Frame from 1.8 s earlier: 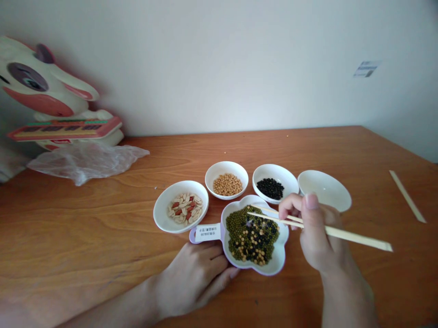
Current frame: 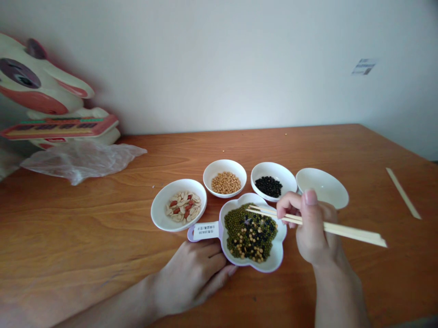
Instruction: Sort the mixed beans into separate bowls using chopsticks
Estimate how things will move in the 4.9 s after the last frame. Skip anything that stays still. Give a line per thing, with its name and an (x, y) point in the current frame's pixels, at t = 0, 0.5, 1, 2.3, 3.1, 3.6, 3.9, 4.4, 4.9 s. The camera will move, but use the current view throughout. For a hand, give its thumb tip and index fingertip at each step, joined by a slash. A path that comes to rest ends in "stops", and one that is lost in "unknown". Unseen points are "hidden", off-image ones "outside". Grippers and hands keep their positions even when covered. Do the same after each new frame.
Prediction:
right hand: (308, 194)/(281, 224) (315, 195)/(283, 225) (310, 193)/(282, 223) (304, 193)/(282, 222) (302, 194)/(280, 222) (295, 194)/(279, 222) (296, 194)/(279, 222) (297, 194)/(280, 223) (303, 196)/(280, 224)

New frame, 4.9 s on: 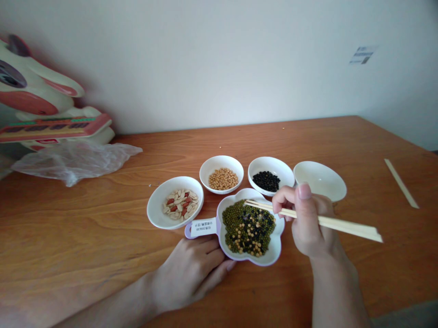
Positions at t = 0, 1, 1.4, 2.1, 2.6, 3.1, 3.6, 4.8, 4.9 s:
right hand: (299, 188)/(277, 217) (302, 187)/(279, 217) (303, 188)/(280, 217) (286, 188)/(275, 214) (288, 189)/(276, 216) (291, 186)/(276, 216) stops

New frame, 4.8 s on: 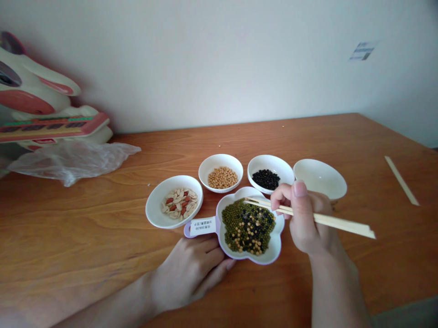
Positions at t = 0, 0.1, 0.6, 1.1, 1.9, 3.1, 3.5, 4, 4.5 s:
pair of wooden chopsticks: (304, 215) (303, 214) (308, 216) (320, 207) (307, 226) (305, 223) (302, 215) (289, 220) (298, 209)
right hand: (295, 185)/(277, 215) (293, 185)/(276, 214) (301, 185)/(277, 214) (420, 193)/(307, 207) (326, 177)/(304, 236) (306, 178)/(302, 232) (302, 177)/(293, 227) (281, 183)/(281, 234) (318, 169)/(289, 212)

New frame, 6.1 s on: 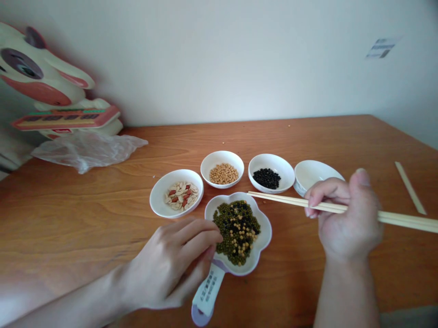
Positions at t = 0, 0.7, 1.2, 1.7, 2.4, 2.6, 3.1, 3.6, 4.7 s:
pair of wooden chopsticks: (335, 209) (348, 209) (346, 210) (337, 208) (321, 209) (303, 209) (295, 209) (289, 209) (285, 210)
purple flower-shaped handled dish of mixed beans: (237, 233) (234, 237) (238, 239) (223, 229) (232, 227) stops
left hand: (207, 252)/(223, 244) (200, 253)/(211, 257) (220, 271)/(207, 266) (212, 281)/(213, 261) (211, 275)/(196, 276) (209, 255)/(195, 268) (213, 248)/(194, 263) stops
right hand: (363, 170)/(313, 206) (376, 172)/(324, 205) (369, 172)/(324, 205) (361, 171)/(320, 203) (335, 173)/(296, 209) (304, 176)/(275, 213) (293, 178)/(270, 212) (288, 180)/(266, 212) (285, 182)/(262, 216)

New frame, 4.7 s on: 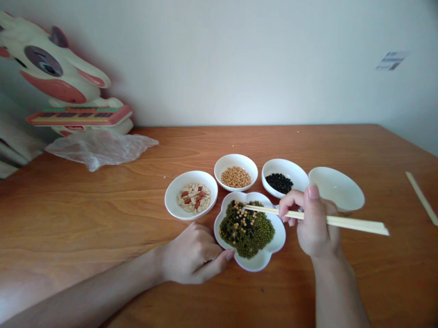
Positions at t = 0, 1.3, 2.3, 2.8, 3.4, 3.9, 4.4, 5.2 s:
pair of wooden chopsticks: (310, 217) (327, 219) (316, 217) (310, 221) stops
right hand: (310, 188)/(282, 222) (345, 189)/(295, 218) (319, 188)/(288, 221) (303, 195)/(282, 222) (309, 195)/(283, 224) stops

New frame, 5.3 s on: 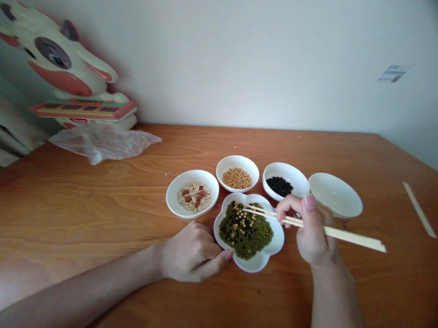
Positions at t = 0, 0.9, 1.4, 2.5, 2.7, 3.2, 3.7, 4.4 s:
right hand: (308, 198)/(282, 226) (310, 197)/(282, 227) (307, 200)/(283, 228) (308, 196)/(283, 228) (308, 195)/(283, 229) (314, 197)/(285, 229) (314, 196)/(287, 229) (296, 205)/(285, 231)

